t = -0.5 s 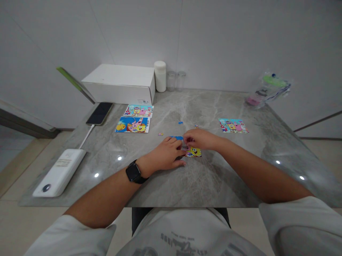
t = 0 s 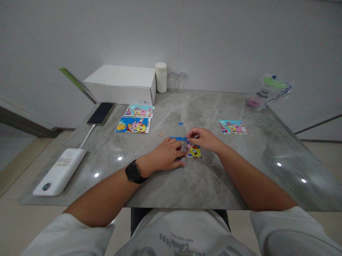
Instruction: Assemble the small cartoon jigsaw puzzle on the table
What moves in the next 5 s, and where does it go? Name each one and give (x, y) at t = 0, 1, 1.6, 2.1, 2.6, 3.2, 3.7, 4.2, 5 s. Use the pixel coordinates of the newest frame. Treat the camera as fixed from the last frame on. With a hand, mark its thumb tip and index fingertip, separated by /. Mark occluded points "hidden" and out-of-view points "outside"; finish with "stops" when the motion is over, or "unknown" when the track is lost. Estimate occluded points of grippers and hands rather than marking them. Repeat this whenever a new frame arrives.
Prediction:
blue and pink jigsaw piece: (189, 140) (185, 145) (202, 138) (198, 136) (184, 141) (185, 142) (189, 142) (186, 144) hidden
left hand: (186, 165)/(187, 155) (185, 165)/(186, 156) (185, 165)/(188, 156) (185, 166)/(188, 156) (185, 166)/(188, 156) (185, 166)/(188, 157) (185, 166)/(188, 157) (179, 151)/(181, 147) (162, 137)/(162, 137)
right hand: (188, 140)/(187, 140) (186, 146)/(185, 145) (205, 139)/(202, 136) (201, 137)/(198, 136) (186, 141)/(183, 142) (186, 142)/(184, 141) (191, 141)/(188, 141) (189, 144)/(186, 144) (195, 137)/(191, 137)

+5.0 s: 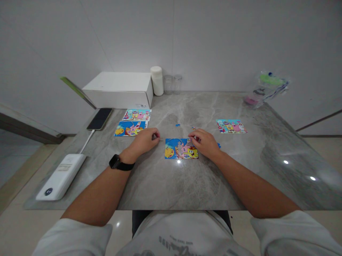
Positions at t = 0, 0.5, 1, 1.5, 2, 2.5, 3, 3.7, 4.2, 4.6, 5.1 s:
orange and pink jigsaw piece: (158, 137) (178, 146) (178, 147) (179, 152) stops
left hand: (159, 139)/(159, 139) (176, 146)/(176, 146) (176, 146)/(175, 143) (174, 157)/(176, 157) (175, 158)/(179, 157) (175, 158)/(179, 157) (175, 158)/(179, 156) (175, 158)/(179, 157) (175, 160)/(180, 158) (176, 162)/(180, 159) (176, 162)/(181, 160)
right hand: (192, 138)/(188, 138) (182, 145)/(180, 145) (180, 150)/(178, 149) (182, 152)/(179, 152) (182, 151)/(181, 152) (182, 151)/(180, 150) (181, 154)/(180, 154) (182, 155)/(180, 154) (182, 152)/(179, 149) stops

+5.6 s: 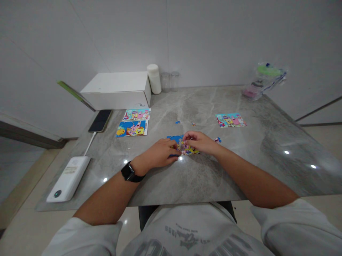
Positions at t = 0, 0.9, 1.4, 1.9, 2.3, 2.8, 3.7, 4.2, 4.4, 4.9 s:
pink multicolored jigsaw piece: (193, 124) (193, 124) (193, 124) (193, 124) (193, 124) (193, 124) (186, 137) (183, 138) (181, 139) (179, 142)
left hand: (178, 159)/(183, 156) (178, 158)/(183, 155) (178, 159)/(184, 156) (178, 159)/(183, 156) (178, 159)/(183, 156) (177, 157)/(181, 154) (175, 148)/(176, 146) (177, 152)/(179, 150) (178, 155)/(181, 152) (178, 156)/(181, 152)
right hand: (185, 144)/(183, 142) (183, 148)/(181, 148) (183, 148)/(181, 148) (182, 147)/(181, 148) (184, 145)/(183, 146) (197, 126)/(195, 125) (186, 138)/(184, 138) (185, 139)/(182, 139) (184, 140)/(180, 140) (182, 142)/(179, 144)

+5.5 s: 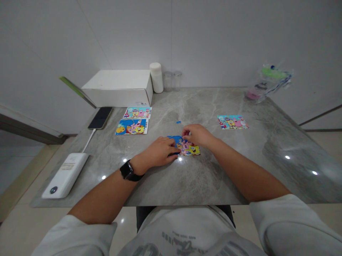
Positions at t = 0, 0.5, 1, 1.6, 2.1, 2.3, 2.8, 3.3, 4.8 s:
blue jigsaw piece: (178, 122) (178, 122) (195, 107) (193, 122) (187, 133) (184, 136) (181, 139) (181, 139) hidden
right hand: (184, 137)/(183, 137) (183, 121)/(181, 119) (196, 110)/(194, 109) (194, 122)/(192, 121) (188, 133)/(185, 132) (185, 137)/(181, 137) (182, 140)/(179, 140) (182, 139)/(180, 139) (219, 143)/(218, 141)

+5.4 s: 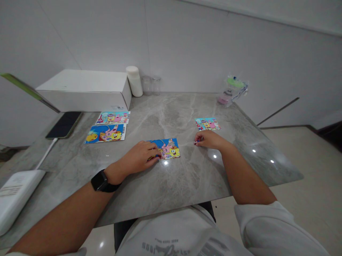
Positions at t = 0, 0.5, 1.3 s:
blue, red and white jigsaw piece: (197, 143) (182, 139) (170, 140)
left hand: (159, 158)/(163, 155) (160, 159)/(163, 157) (160, 165)/(167, 161)
right hand: (197, 144)/(196, 143) (184, 138)/(182, 138) (172, 142)/(171, 143)

